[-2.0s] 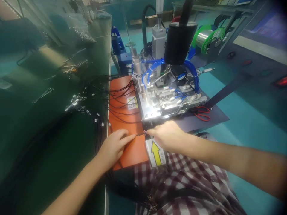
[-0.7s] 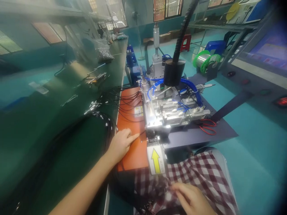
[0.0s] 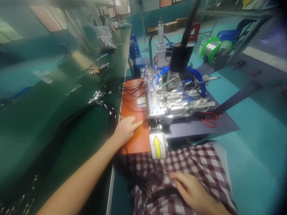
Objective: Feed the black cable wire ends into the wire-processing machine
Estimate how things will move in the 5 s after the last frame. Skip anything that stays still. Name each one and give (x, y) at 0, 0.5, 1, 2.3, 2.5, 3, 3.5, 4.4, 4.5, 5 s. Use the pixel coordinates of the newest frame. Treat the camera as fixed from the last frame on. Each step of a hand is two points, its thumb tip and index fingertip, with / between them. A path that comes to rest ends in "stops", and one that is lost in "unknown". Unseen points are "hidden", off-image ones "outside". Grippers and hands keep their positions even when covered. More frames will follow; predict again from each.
black cable with stripped wire end: (144, 121) (145, 121) (145, 121) (146, 120) (146, 121) (145, 120) (138, 124) stops
black cable with stripped wire end: hidden hidden hidden (148, 189) (140, 190) (157, 176) (169, 162) (164, 155) (163, 152) (160, 152)
left hand: (135, 124)/(142, 123) (138, 125)/(142, 123) (136, 125)/(142, 123) (139, 126)/(143, 123) (139, 125)/(143, 123) (138, 126)/(143, 121) (168, 165)/(171, 168) (166, 157)/(164, 160) (164, 154)/(161, 158) (161, 150)/(159, 156)
right hand: (176, 181)/(169, 181) (158, 184)/(153, 176) (169, 185)/(165, 183) (151, 196)/(148, 182) (142, 197)/(141, 195) (170, 182)/(160, 172) (177, 170)/(175, 162) (170, 148)/(165, 150) (172, 150)/(165, 147) (171, 159)/(162, 150)

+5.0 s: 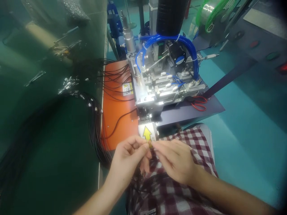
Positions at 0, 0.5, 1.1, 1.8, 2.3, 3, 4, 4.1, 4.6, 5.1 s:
black cable with stripped wire end: (149, 145) (150, 142) (151, 143) (152, 141) (152, 141) (153, 146) (153, 147) (153, 149) (150, 148) (150, 141)
left hand: (150, 144)/(148, 150) (152, 142)/(149, 149) (154, 145)/(151, 148) (154, 142)/(153, 144) (155, 144)/(154, 146) (155, 146)/(154, 147) (154, 146)/(151, 150) (154, 149)/(152, 153) (153, 148)/(151, 152) (150, 140)/(148, 144)
right hand: (161, 150)/(152, 143) (161, 151)/(153, 140) (155, 141)/(157, 146) (157, 141)/(158, 148) (159, 141)/(156, 141) (164, 145)/(158, 148) (156, 147)/(158, 150) (156, 148)/(158, 151) (152, 143)/(153, 147) (155, 140)/(155, 143)

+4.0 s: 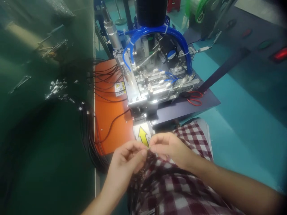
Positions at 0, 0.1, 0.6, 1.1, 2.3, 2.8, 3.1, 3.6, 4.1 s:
black cable with stripped wire end: (148, 149) (148, 151) (145, 150) (145, 143) (136, 119) (137, 120) (137, 121) (137, 120) (140, 122)
left hand: (148, 148)/(147, 153) (149, 151)/(147, 155) (148, 150)/(146, 154) (144, 142)/(143, 146) (138, 117)/(135, 123) (139, 119)/(136, 125) (138, 119)/(136, 125) (137, 118)/(137, 123) (141, 122)/(140, 126)
right hand: (151, 149)/(153, 152) (152, 150)/(154, 153) (147, 145)/(147, 150) (149, 141)/(150, 145) (138, 116)/(139, 119) (139, 119)/(141, 122) (139, 120)/(141, 123) (138, 118)/(143, 123) (145, 121)/(146, 126)

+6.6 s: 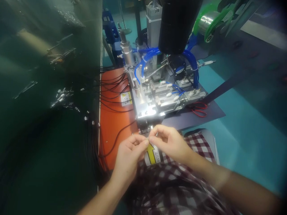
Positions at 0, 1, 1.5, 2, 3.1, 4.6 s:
black cable with stripped wire end: (148, 139) (148, 137) (150, 134) (150, 132) (149, 128) (149, 127)
left hand: (151, 139)/(146, 146) (147, 135)/(145, 141) (152, 134)/(149, 135) (152, 134)/(150, 134) (143, 131)/(148, 128) (142, 131)/(149, 128)
right hand: (149, 138)/(150, 141) (149, 139)/(150, 142) (151, 137)/(152, 140) (152, 132)/(152, 136) (156, 127)/(155, 129) (156, 127)/(156, 128)

